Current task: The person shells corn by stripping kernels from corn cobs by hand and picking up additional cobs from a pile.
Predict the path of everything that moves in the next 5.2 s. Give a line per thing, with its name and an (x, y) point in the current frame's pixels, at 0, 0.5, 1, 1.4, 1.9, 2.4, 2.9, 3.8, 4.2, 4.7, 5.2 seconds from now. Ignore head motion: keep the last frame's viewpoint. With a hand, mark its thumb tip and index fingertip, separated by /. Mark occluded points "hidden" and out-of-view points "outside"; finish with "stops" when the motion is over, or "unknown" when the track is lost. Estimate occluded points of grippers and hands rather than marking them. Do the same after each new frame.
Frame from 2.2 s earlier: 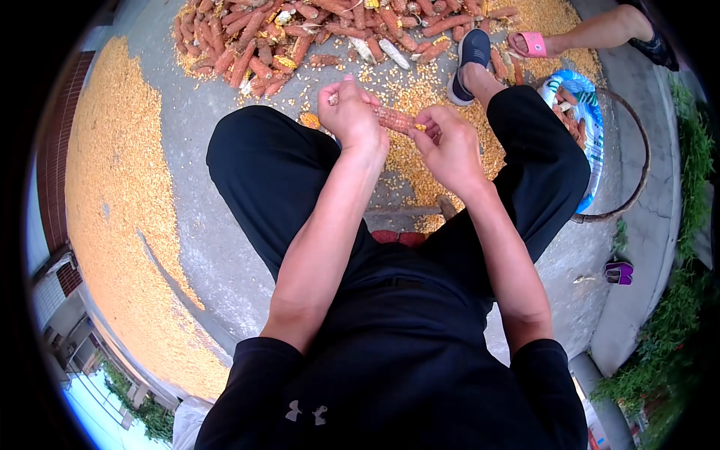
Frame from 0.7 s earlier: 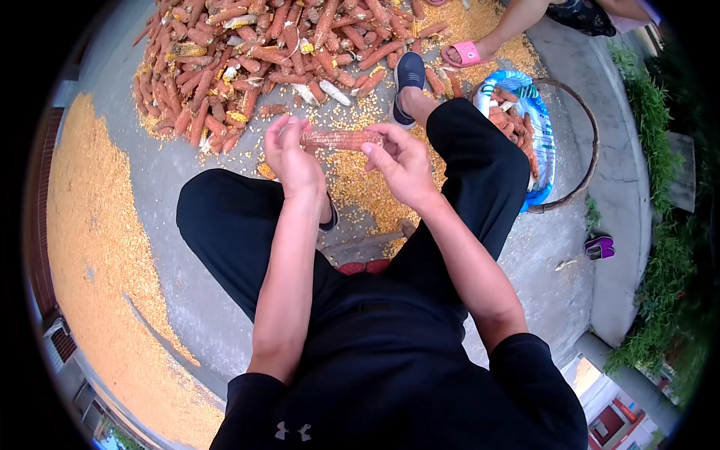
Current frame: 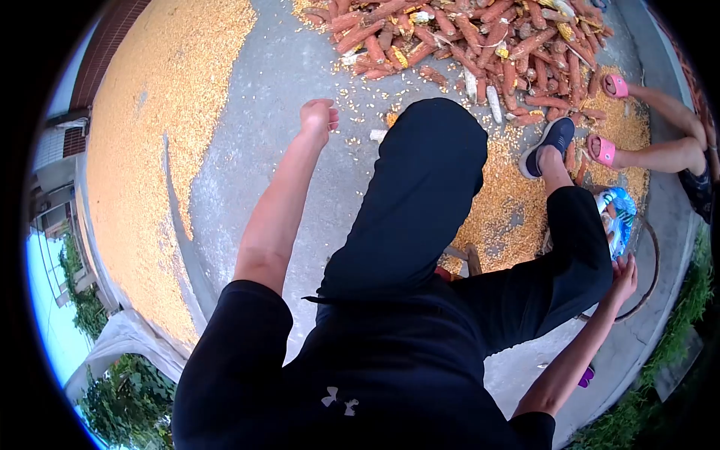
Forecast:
white corn cob with yellow kernels: (379, 135) (379, 135) (402, 110) (428, 84) (659, 151) (632, 162) (632, 168) (631, 178) (623, 196) (620, 190) (595, 189)
small orange corn cob: (391, 118) (391, 118) (398, 90) (404, 59) (616, 72) (552, 125) (559, 161) (551, 167) (536, 195) (538, 210) (518, 214)
left hand: (330, 102)/(330, 102) (376, 141)/(367, 117) (394, 142)/(394, 127) (424, 76)/(418, 55) (638, 135)/(646, 80) (601, 101)/(595, 118) (620, 168)/(610, 156) (616, 164)/(603, 168) (596, 211)/(580, 207) (597, 213)/(578, 219) (569, 210)/(554, 212)
right hand: (632, 256)/(629, 253) (614, 232)/(610, 227) (615, 221)/(614, 220) (613, 217)/(617, 207) (638, 164)/(619, 130) (616, 177)/(631, 164) (599, 180)/(612, 159) (619, 180)/(609, 161) (635, 177)/(613, 164) (629, 169)/(602, 169) (614, 163)/(585, 176)

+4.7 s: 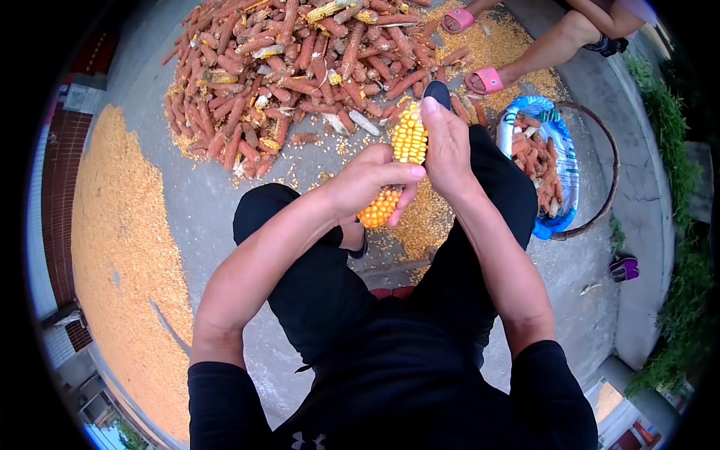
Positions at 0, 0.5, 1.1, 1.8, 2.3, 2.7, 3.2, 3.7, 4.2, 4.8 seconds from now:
white corn cob with yellow kernels: (409, 135) (408, 149) (398, 144) (389, 141) (382, 153) (385, 161) (384, 145) (385, 158) (382, 160) (397, 152)
small orange corn cob: (379, 208) (384, 217) (375, 212) (375, 211) (370, 220) (365, 224) (335, 188) (357, 200) (364, 202) (360, 212)
left hand: (421, 169)/(412, 188) (417, 181)/(406, 193) (415, 176)/(404, 193) (412, 175)/(407, 185) (403, 190)/(400, 199) (403, 199)/(394, 209) (355, 119)/(372, 150) (375, 140)/(386, 149) (374, 146)/(383, 155) (392, 156)/(398, 141)
right hand: (428, 99)/(407, 124) (422, 105)/(414, 138) (399, 120)/(393, 132) (402, 122)/(396, 145) (387, 141)/(399, 157) (391, 149)/(404, 163) (385, 157)/(395, 156) (396, 134)/(387, 158) (382, 138)/(385, 158) (409, 123)/(399, 150)

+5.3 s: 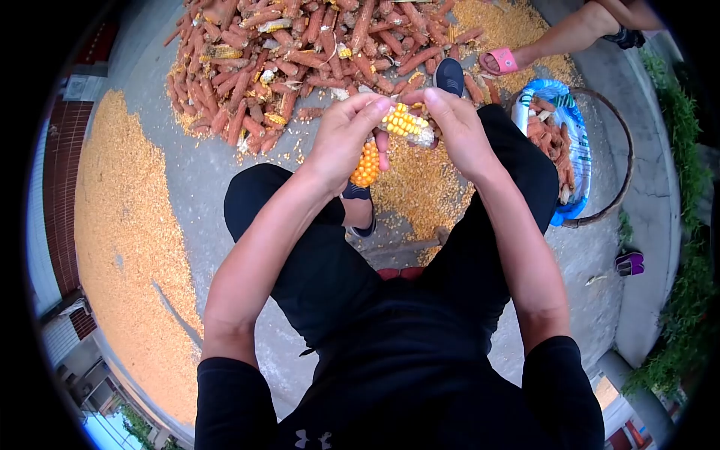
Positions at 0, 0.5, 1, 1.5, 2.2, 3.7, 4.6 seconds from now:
white corn cob with yellow kernels: (405, 124) (405, 129) (394, 131) (404, 129) (401, 129) (515, 92) hidden
small orange corn cob: (366, 164) (385, 173) (376, 176) (385, 175) hidden (345, 118) (350, 117)
left hand: (385, 98)/(399, 112) (387, 108)/(398, 122) (386, 109)/(399, 130) (393, 112)/(397, 125) (390, 118)/(395, 111) (340, 83)/(361, 78) (335, 86)/(347, 85)
right hand: (425, 92)/(410, 99) (410, 104)/(399, 117) (389, 132)/(391, 122) (409, 104)/(396, 121) (407, 103)/(396, 118) (540, 81)/(530, 83) (379, 137)/(384, 118)

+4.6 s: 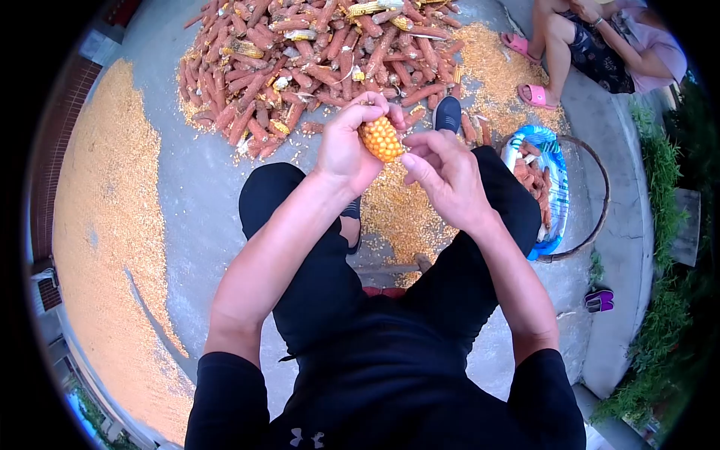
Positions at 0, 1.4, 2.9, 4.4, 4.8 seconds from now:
small orange corn cob: (381, 138) (413, 174) (414, 149) (410, 152) (415, 149)
left hand: (375, 109)/(384, 110) (419, 194)/(408, 174) (420, 162)/(404, 150) (418, 171)/(413, 162) (413, 161)/(409, 146)
right hand: (405, 160)/(408, 144) (404, 151)/(414, 157) (426, 132)/(420, 137) stops

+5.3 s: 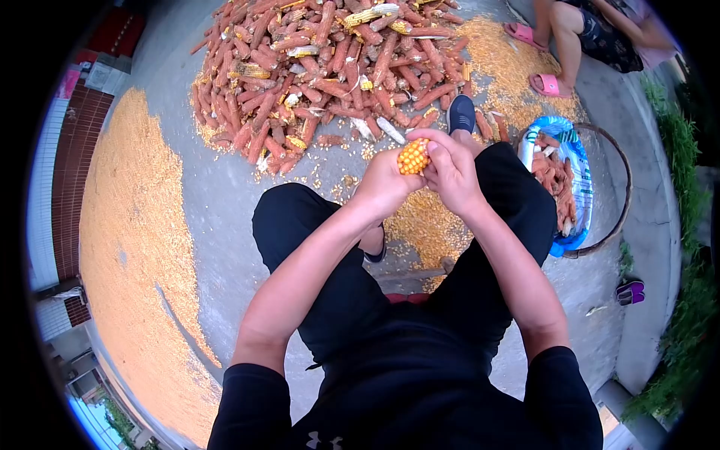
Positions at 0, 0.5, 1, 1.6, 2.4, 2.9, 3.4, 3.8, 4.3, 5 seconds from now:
small orange corn cob: (414, 156) (423, 157) (427, 163) (427, 166) (421, 157) (402, 177) (396, 173) (393, 184) (405, 206) (408, 199)
left hand: (429, 181)/(432, 166) (438, 172)/(437, 157) (434, 178)/(419, 160) (426, 179)/(414, 162) (430, 170)/(413, 154) (416, 186)/(409, 177) (408, 187)/(381, 174) (401, 190)/(399, 176) (418, 212)/(404, 198) (400, 190)/(417, 198)
right hand: (432, 142)/(412, 150) (435, 143)/(417, 147) (435, 135)/(431, 153) (430, 136)/(425, 156) (435, 132)/(430, 152) (417, 157)/(408, 166) (399, 147)/(392, 161) (409, 166)/(396, 171) (410, 190)/(406, 197) (412, 187)/(409, 190)

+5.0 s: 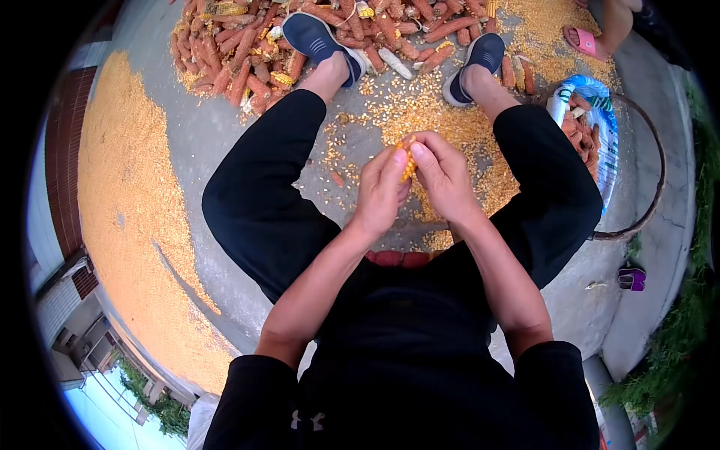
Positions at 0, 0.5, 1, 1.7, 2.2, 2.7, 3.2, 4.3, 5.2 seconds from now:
small orange corn cob: (406, 161) (380, 172) (390, 173) (386, 171) (381, 170) (380, 165) (376, 169) (374, 162) (394, 161)
left hand: (396, 148)/(418, 158) (361, 154)/(387, 174) (375, 155)/(393, 173) (370, 152)/(388, 172) (365, 149)/(389, 163) (359, 144)/(381, 174) (364, 147)/(389, 174) (357, 145)/(385, 166) (382, 153)/(392, 161)
right hand: (412, 146)/(409, 148) (390, 135)/(387, 153) (396, 144)/(394, 159) (392, 150)/(386, 159) (384, 152)/(380, 156) (379, 159)/(376, 158) (379, 160)/(381, 144) (379, 159)/(378, 137) (395, 145)/(395, 148)

